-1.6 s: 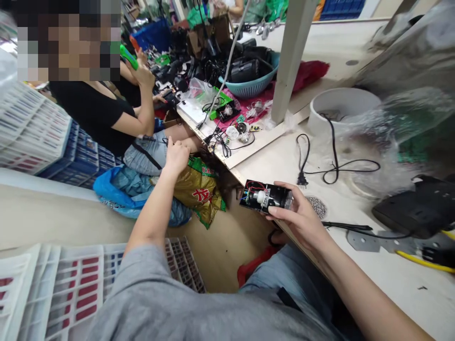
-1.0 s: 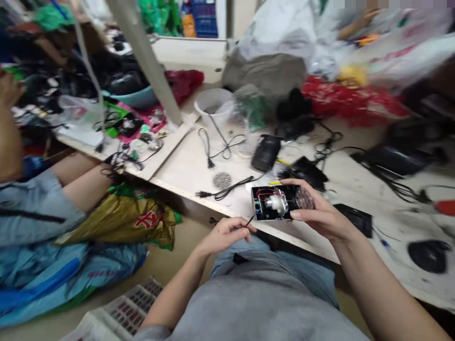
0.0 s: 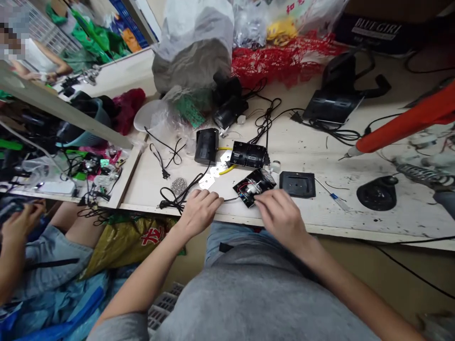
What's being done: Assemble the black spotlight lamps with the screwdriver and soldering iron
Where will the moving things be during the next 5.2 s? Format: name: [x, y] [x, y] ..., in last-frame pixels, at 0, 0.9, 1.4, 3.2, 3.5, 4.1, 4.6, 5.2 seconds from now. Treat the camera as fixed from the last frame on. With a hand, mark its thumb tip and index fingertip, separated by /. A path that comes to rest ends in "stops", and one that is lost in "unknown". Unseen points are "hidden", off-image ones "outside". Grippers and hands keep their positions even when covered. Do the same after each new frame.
black power cord with plug: [181, 198] [181, 198] [182, 196] [196, 201] [200, 196] [186, 201] [185, 201] [178, 203]
black soldering iron: [442, 194] [442, 194] [442, 194] outside [450, 260] [418, 250] [316, 245] [251, 215]
left hand: [216, 201]/[222, 202] [242, 197]/[246, 199] [244, 193]/[242, 197] [253, 204]/[247, 205] [254, 204]/[248, 205] [250, 205]/[245, 208] [246, 200]/[240, 203] [239, 203]/[237, 202]
right hand: [260, 200]/[251, 194] [251, 196]/[244, 195] [254, 200]/[250, 197] [429, 238]/[448, 238] [397, 214]/[401, 216] [381, 216]/[392, 213] [293, 222]/[291, 211] [250, 208]/[235, 202]

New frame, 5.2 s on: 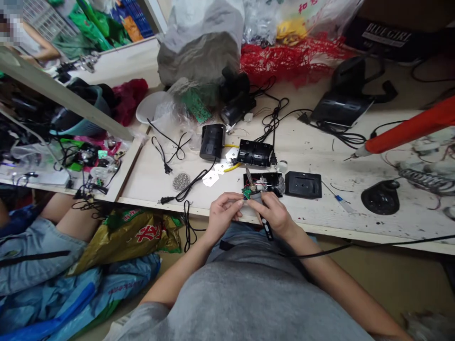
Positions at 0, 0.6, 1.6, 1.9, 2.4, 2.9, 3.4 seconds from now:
black soldering iron: [262, 213] [261, 208] [322, 250] [313, 245] [309, 246] [303, 249] [296, 247]
right hand: [257, 206]/[243, 199] [257, 205]/[247, 196] [292, 230]/[280, 218] [281, 227]/[270, 218] [278, 228]/[268, 219] [276, 229]/[264, 224] [276, 233]/[264, 226]

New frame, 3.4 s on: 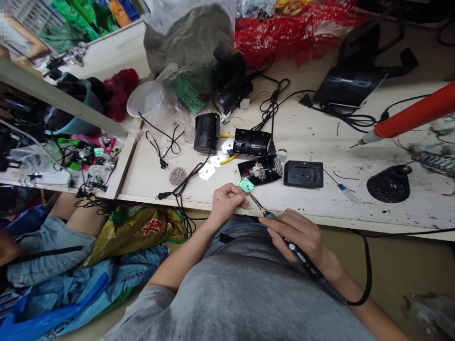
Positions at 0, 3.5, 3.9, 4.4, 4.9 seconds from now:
black soldering iron: [289, 243] [394, 248] [267, 199] stops
left hand: [246, 196]/[240, 197] [249, 190]/[242, 186] stops
right hand: [272, 226]/[259, 220] [338, 226]/[341, 211] [261, 191]/[252, 181] [255, 190]/[248, 180] [257, 190]/[252, 179]

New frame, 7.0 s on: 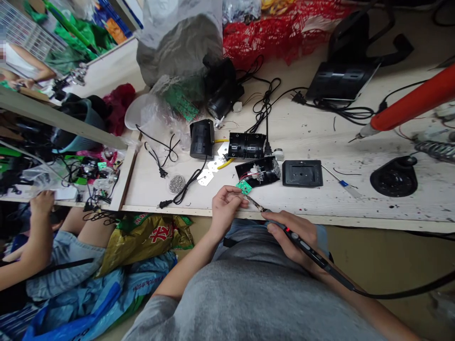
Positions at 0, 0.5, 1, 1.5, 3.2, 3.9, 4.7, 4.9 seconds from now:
black soldering iron: [300, 242] [304, 242] [302, 241] [299, 244] outside stops
right hand: [270, 222]/[261, 218] [273, 222]/[265, 217] [272, 223]/[264, 217] [271, 223]/[262, 219] [389, 176]/[417, 186] [275, 184]/[274, 188] [254, 196]/[253, 202] [253, 197]/[252, 201]

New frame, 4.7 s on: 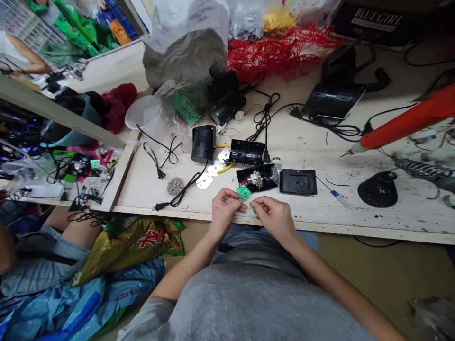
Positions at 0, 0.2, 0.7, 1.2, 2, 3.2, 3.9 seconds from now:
open black lamp housing with lens and wiring: [257, 178] [257, 178] [257, 178] [257, 178] [257, 178] [248, 183] [247, 183]
black power cord with plug: [179, 197] [179, 197] [181, 195] [179, 198] [188, 189] stops
small green circuit board: [244, 192] [244, 192] [243, 193] [243, 193] [246, 190] [253, 198] [250, 197]
left hand: [243, 200]/[236, 197] [243, 201]/[236, 198] [223, 221]/[218, 222] [216, 222]/[219, 219] [174, 178]/[184, 174] [247, 202]/[236, 172] [244, 201]/[234, 175]
right hand: [253, 202]/[251, 207] [252, 202]/[250, 206] [244, 190]/[247, 201] [245, 191]/[247, 200] [253, 192]/[251, 198] [261, 187]/[263, 187] [261, 181]/[259, 181]

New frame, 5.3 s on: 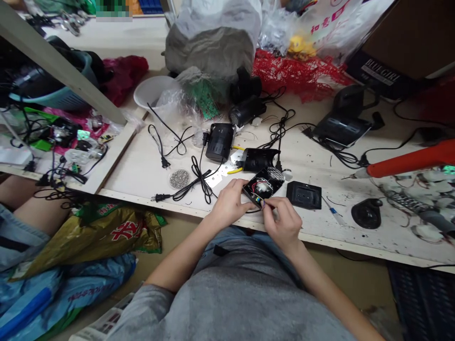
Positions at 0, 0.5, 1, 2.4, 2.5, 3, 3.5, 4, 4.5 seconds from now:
open black lamp housing with lens and wiring: [263, 186] [267, 186] [265, 185] [236, 163] [227, 164] [218, 176] [226, 175] [230, 172] [240, 168]
black power cord with plug: [198, 180] [198, 180] [198, 180] [198, 185] [204, 192] [196, 188] [197, 186] stops
left hand: [254, 204]/[249, 184] [250, 197]/[255, 182] [259, 203]/[255, 184] [241, 172]/[230, 167] [232, 173]/[221, 165] [223, 186]/[210, 179] [230, 185]/[215, 176] [236, 182]/[227, 175] [244, 182]/[233, 171]
right hand: [267, 203]/[261, 203] [269, 198]/[263, 200] [267, 201]/[261, 206] [247, 194]/[236, 197] [253, 188]/[243, 190] [242, 190]/[241, 194] [245, 191]/[241, 194] [248, 190]/[243, 192] [254, 188]/[251, 191]

